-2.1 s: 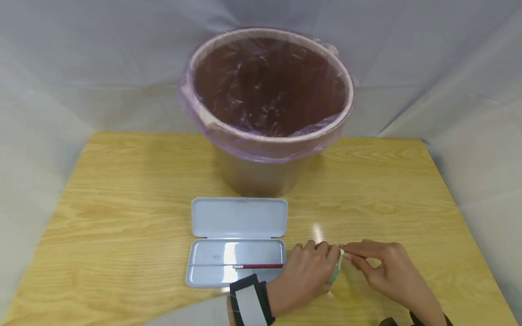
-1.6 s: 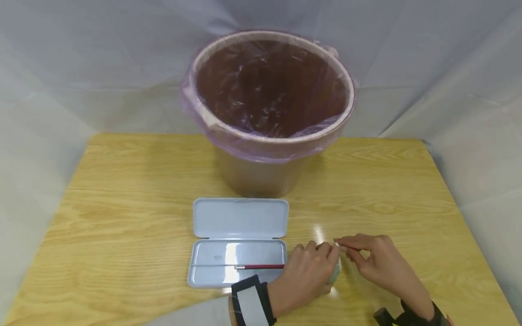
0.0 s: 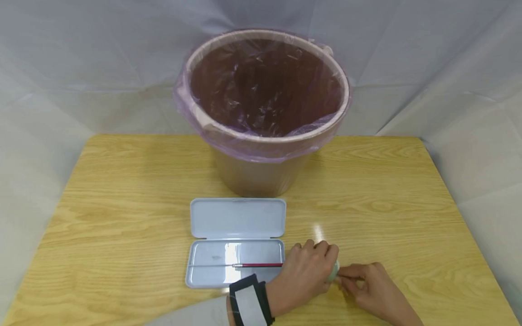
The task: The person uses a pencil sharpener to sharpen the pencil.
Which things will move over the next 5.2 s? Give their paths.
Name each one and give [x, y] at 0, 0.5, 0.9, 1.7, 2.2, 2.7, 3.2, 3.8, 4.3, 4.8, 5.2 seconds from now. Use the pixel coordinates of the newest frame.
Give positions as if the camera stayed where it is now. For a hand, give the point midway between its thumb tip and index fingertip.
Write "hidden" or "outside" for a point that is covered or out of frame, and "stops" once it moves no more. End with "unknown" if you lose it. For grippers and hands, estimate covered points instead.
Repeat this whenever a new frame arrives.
right hand: [325, 274] [329, 282] [336, 279] [336, 265] [331, 246] [327, 241] [323, 245] [324, 267] [325, 276] [333, 278] [336, 275]

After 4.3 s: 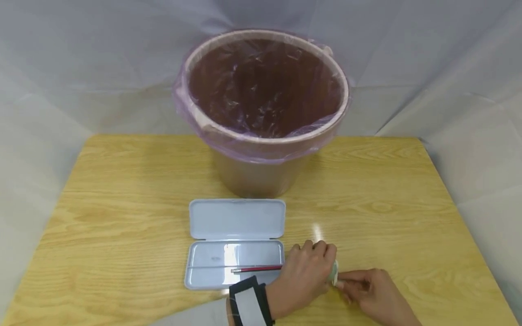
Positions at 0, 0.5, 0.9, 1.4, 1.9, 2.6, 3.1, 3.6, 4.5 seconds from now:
right hand: [325, 277] [333, 279] [336, 276] [338, 268] [334, 251] [323, 241] [322, 250] [325, 267] [337, 282]

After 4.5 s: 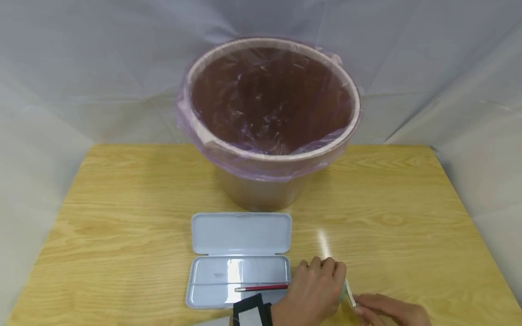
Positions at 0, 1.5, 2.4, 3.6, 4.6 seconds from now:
right hand: [346, 300] [333, 256] [331, 278] [342, 300] [342, 264]

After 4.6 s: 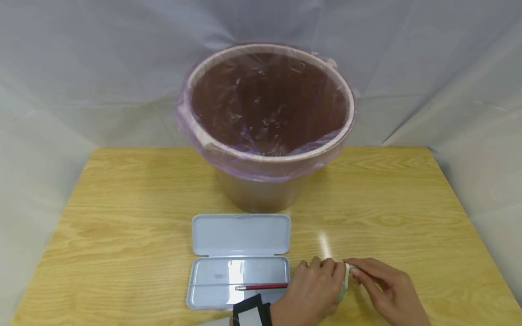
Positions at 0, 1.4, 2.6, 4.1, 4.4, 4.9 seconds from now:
right hand: [341, 263] [333, 284] [343, 273] [329, 271] [335, 289] [334, 289]

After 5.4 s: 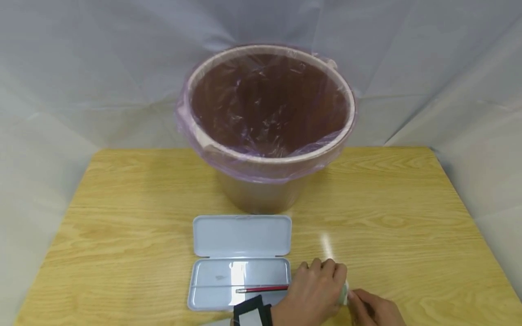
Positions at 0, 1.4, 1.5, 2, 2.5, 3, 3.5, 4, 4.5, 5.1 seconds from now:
right hand: [336, 289] [340, 269] [339, 267] [327, 255] [331, 272] [336, 302] [342, 299] [347, 286] [343, 269] [334, 265]

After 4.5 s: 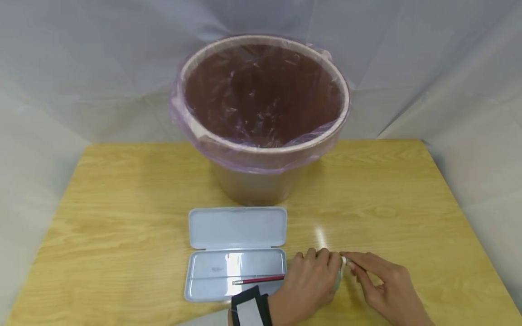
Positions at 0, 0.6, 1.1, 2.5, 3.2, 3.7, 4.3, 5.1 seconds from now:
right hand: [337, 258] [328, 255] [330, 269] [334, 290] [342, 279] [340, 262] [328, 263] [328, 265]

